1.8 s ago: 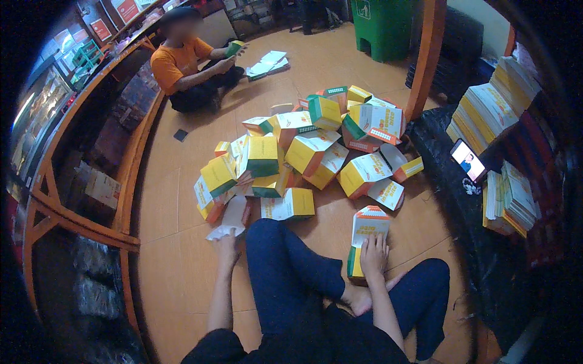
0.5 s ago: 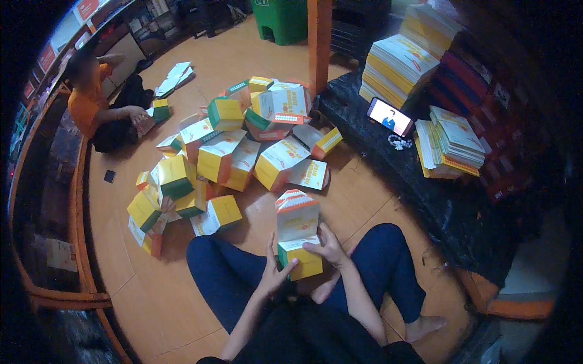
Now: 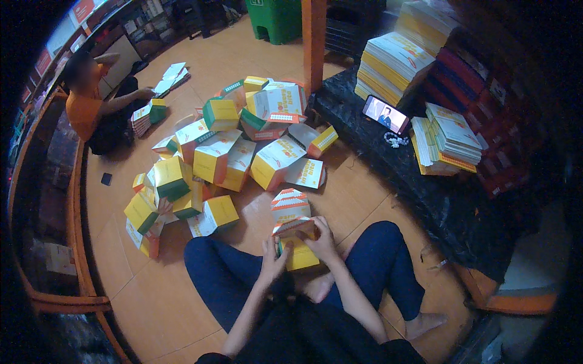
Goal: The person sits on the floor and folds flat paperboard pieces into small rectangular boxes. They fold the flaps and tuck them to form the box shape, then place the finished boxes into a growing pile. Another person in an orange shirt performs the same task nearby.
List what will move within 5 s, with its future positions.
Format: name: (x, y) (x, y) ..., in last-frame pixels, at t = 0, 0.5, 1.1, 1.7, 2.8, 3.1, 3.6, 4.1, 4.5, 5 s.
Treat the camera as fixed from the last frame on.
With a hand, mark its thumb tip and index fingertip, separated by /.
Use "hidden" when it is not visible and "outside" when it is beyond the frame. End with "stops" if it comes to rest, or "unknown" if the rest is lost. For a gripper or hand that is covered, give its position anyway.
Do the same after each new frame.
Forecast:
stack of nested paperboard boxes: (291, 209) (294, 220) (293, 223) (280, 230) (289, 224) (294, 203) (294, 203) (294, 203) (294, 203) (301, 218)
yellow and white paperboard box: (298, 246) (296, 241) (297, 239) (297, 233) (294, 234) hidden hidden hidden hidden hidden
yellow and white paperboard box: (170, 177) (170, 177) (170, 177) (170, 177) (212, 197) (288, 231) (291, 228) (297, 237) (296, 237) (304, 236)
left hand: (290, 246)/(278, 232) (286, 236)/(277, 226) (289, 230)/(275, 226) (189, 211)/(189, 214) (197, 208)/(203, 198) (276, 232)/(279, 229) (281, 226)/(283, 226) (285, 234)/(280, 223) (289, 228)/(283, 218) (296, 227)/(287, 216)
right hand: (298, 233)/(305, 221) (295, 228)/(310, 218) (305, 224)/(316, 215) (284, 237)/(283, 221) (291, 230)/(288, 220) (317, 219)/(299, 215) (297, 234)/(301, 214) (303, 227)/(306, 216) (307, 225)/(311, 216) (314, 224)/(320, 218)

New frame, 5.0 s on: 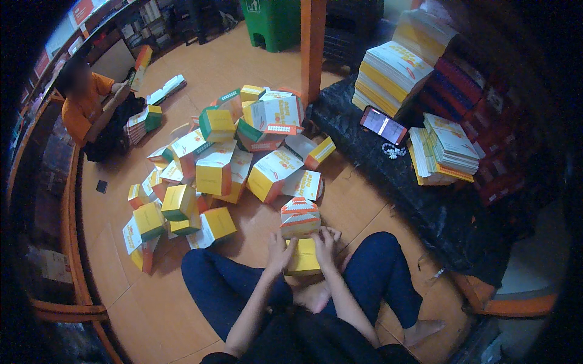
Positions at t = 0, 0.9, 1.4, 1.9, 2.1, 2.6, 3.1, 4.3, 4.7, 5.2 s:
stack of nested paperboard boxes: (301, 233) (294, 234) (292, 237) (295, 236) (293, 235) (290, 211) (290, 211) (285, 213) (287, 224) (292, 228)
yellow and white paperboard box: (212, 227) (212, 227) (212, 227) (215, 224) (239, 233) (280, 244) (280, 244) (289, 240) (291, 244) (295, 244)
left hand: (294, 239)/(284, 228) (298, 237)/(277, 236) (248, 233)/(242, 243) (209, 226)/(208, 229) (222, 238)/(220, 231) (264, 264)/(261, 245) (268, 273)/(260, 247) (277, 233)/(273, 228) (279, 233)/(270, 230) (284, 230)/(272, 230)
right hand: (311, 235)/(318, 229) (302, 238)/(321, 222) (301, 235)/(328, 218) (303, 235)/(324, 219) (306, 234)/(320, 220) (295, 241)/(299, 235) (305, 244)/(299, 234) (293, 233)/(301, 222) (298, 230)/(308, 223) (300, 227)/(316, 220)

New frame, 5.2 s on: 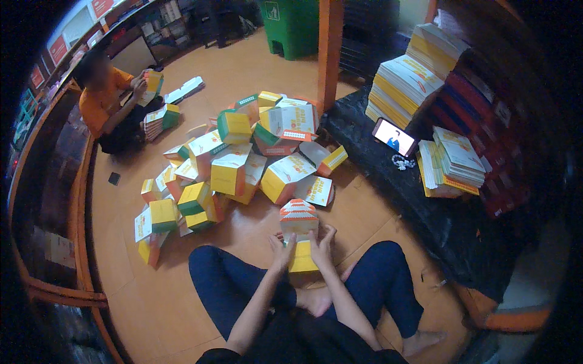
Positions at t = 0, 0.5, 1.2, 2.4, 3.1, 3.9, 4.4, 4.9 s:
stack of nested paperboard boxes: (301, 232) (310, 242) (308, 241) hidden (308, 224) (309, 238) (312, 234) (318, 227)
yellow and white paperboard box: (302, 248) (310, 259) (307, 255) hidden hidden hidden hidden hidden
yellow and white paperboard box: (287, 177) (287, 177) (293, 183) (298, 245) (308, 252) (309, 254) (309, 250) (315, 243)
yellow and white paperboard box: (314, 190) (314, 190) (314, 190) (314, 190) (314, 190) (314, 190) (302, 192) (297, 216)
left hand: (293, 234)/(280, 233) (302, 250)/(293, 243) (291, 188)/(271, 172) (297, 261)/(280, 240) (305, 246)/(295, 243) (301, 244)/(288, 240) (288, 191)/(286, 175) (289, 217)/(272, 209)
right hand: (309, 231)/(324, 226) (293, 245)/(296, 243) (292, 243)/(296, 240) (308, 242)/(309, 225) (318, 236)/(323, 234) (306, 246)/(312, 247) (293, 250)/(297, 245) (299, 244)/(302, 236)

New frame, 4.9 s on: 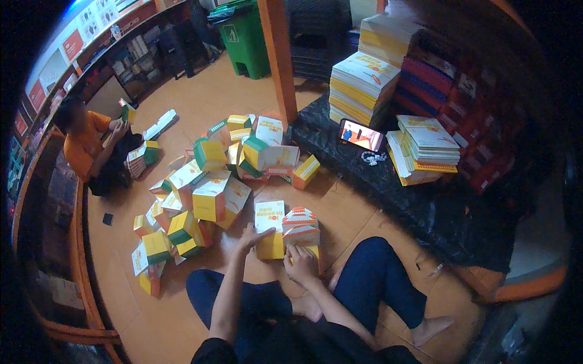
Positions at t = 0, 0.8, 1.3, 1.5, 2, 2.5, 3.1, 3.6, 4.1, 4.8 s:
yellow and white paperboard box: (270, 229) (294, 263) (304, 251) (308, 251) (305, 253) (305, 253) (305, 254) (305, 252) (306, 247) (308, 248)
left hand: (274, 231)/(258, 227) (285, 257)/(281, 248) (298, 240)/(289, 236) (301, 239)/(287, 239) (301, 241)/(285, 231) (299, 243)/(285, 232) (298, 244)/(289, 235) (303, 244)/(291, 232) (273, 242)/(274, 235) (205, 235)/(195, 231)
right hand: (287, 255)/(289, 248) (325, 231)/(310, 227) (318, 235)/(315, 228) (309, 239)/(319, 229) (315, 237)/(323, 224) (303, 241)/(314, 224) (303, 242)/(311, 229) (309, 235)/(327, 223) (293, 249)/(299, 227) (295, 251)/(300, 228)

